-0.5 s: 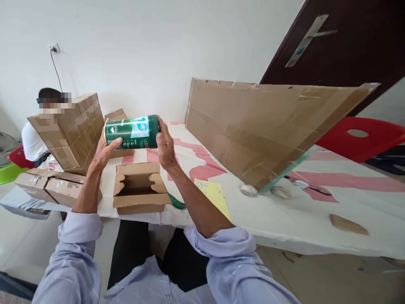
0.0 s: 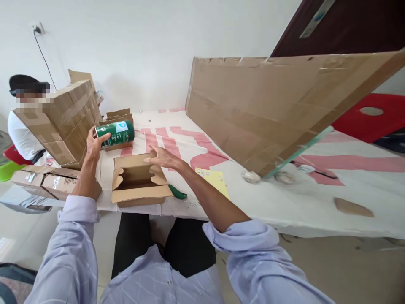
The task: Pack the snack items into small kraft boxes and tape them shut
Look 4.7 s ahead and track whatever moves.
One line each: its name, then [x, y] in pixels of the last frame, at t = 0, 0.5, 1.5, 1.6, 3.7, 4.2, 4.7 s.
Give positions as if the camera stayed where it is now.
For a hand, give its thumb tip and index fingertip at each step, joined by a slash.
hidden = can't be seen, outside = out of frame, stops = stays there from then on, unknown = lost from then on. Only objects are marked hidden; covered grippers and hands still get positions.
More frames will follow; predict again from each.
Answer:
green cylindrical can: [115, 133] [117, 135] [124, 140] [124, 140] hidden hidden hidden
small kraft box: [139, 181] [138, 179] [124, 164] [124, 161] hidden [117, 134] [117, 134]
right hand: [141, 161]/[143, 146] [150, 163]/[153, 160] [135, 155]/[139, 138] [134, 154]/[137, 138] [168, 190]/[165, 181] [170, 184]/[169, 178] [193, 184]/[188, 177]

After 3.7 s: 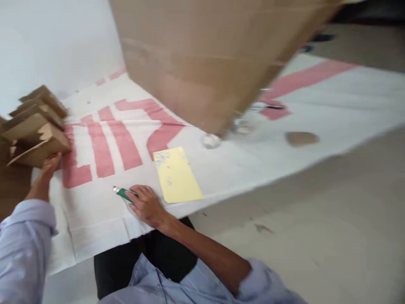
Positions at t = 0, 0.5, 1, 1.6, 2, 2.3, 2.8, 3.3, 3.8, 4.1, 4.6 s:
small kraft box: outside outside outside outside outside [13, 293] [40, 276] [60, 279] [71, 286] [75, 286] [71, 283]
green utility knife: [124, 193] [124, 193] [124, 193] [124, 193] [124, 193] [124, 193] [124, 193] [124, 193] [141, 189] [98, 220] [127, 187]
right hand: [131, 204]/[124, 195] [131, 197]/[127, 189] [154, 186]/[147, 179] [149, 201]/[146, 192] [133, 218]/[128, 208] [109, 243]/[103, 232] [88, 270]/[83, 244] [114, 220]/[113, 206] [146, 193]/[142, 189] [93, 235]/[97, 222] [121, 197]/[126, 191]

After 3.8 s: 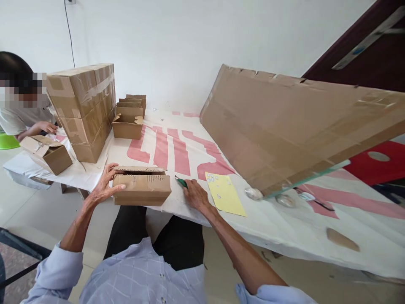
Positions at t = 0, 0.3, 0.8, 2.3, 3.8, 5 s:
small kraft box: [141, 187] [144, 188] [145, 184] [147, 190] [146, 184] [146, 175]
red snack bag: hidden hidden hidden [144, 191] [140, 187] [143, 167]
green utility knife: [182, 183] [174, 167] [186, 169] hidden hidden [186, 180]
left hand: [125, 186]/[124, 176] [130, 188]/[127, 174] [119, 176]/[124, 171] [130, 206]/[123, 165] [128, 203]/[125, 166] [126, 188]/[123, 155]
right hand: [186, 187]/[182, 184] [174, 169]/[169, 169] [181, 171]/[182, 172] [158, 186]/[158, 186] [152, 196]/[151, 202] [154, 163]/[153, 167]

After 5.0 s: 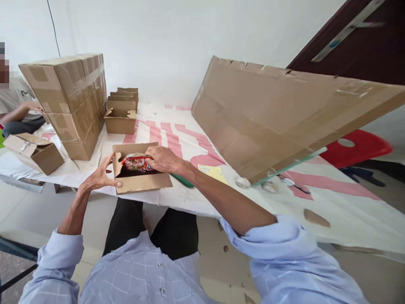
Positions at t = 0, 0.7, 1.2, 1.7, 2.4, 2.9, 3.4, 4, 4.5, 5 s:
small kraft box: [140, 171] [139, 170] [139, 170] [139, 170] [139, 170] [139, 170] [139, 170] [139, 170] [139, 170] [146, 162]
red snack bag: [137, 163] [140, 110] [143, 119] [138, 129] [151, 79] [122, 114] [125, 126] [129, 121] [117, 137] [117, 137]
left hand: [122, 185]/[117, 151] [123, 121]/[122, 119] [128, 119]/[126, 123] [126, 128]/[124, 131] [124, 103]/[121, 96] [114, 126]/[107, 122] [118, 135]/[112, 132] [129, 138]/[129, 133] [126, 136]/[126, 126] [130, 185]/[124, 158]
right hand: [148, 159]/[148, 162] [173, 117]/[156, 114] [151, 118]/[148, 122] unknown

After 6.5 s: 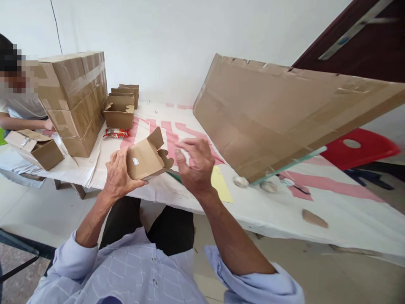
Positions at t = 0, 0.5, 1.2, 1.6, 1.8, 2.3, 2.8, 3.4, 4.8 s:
small white sticker: [135, 161] [135, 161] [141, 162] [144, 163] [145, 163] [146, 164] [146, 163] [146, 163] [220, 135]
left hand: [145, 183]/[131, 146] [155, 183]/[140, 147] [154, 182]/[142, 148] [154, 183]/[143, 148] [155, 182]/[144, 148] [154, 183]/[143, 148] [154, 182]/[144, 149] [153, 182]/[144, 148] [137, 174]/[122, 142]
right hand: [176, 153]/[169, 149] [149, 158]/[145, 161] [148, 159]/[143, 162] [149, 158]/[143, 160] [150, 156]/[144, 160] [151, 158]/[146, 163] [153, 158]/[146, 162] [147, 156]/[147, 163] [218, 133]/[220, 136]

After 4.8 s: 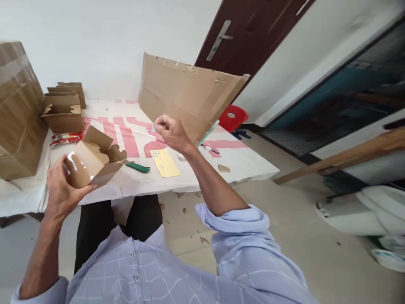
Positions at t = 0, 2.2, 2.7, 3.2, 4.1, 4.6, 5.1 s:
small kraft box: [94, 160] hidden [58, 179] [68, 183] [69, 153] [66, 137] hidden
small white sticker: [154, 129] [163, 151] hidden hidden hidden hidden hidden
right hand: [154, 127]/[156, 129] [164, 151]/[162, 153] [164, 154]/[160, 157] [140, 150]/[137, 150] unknown

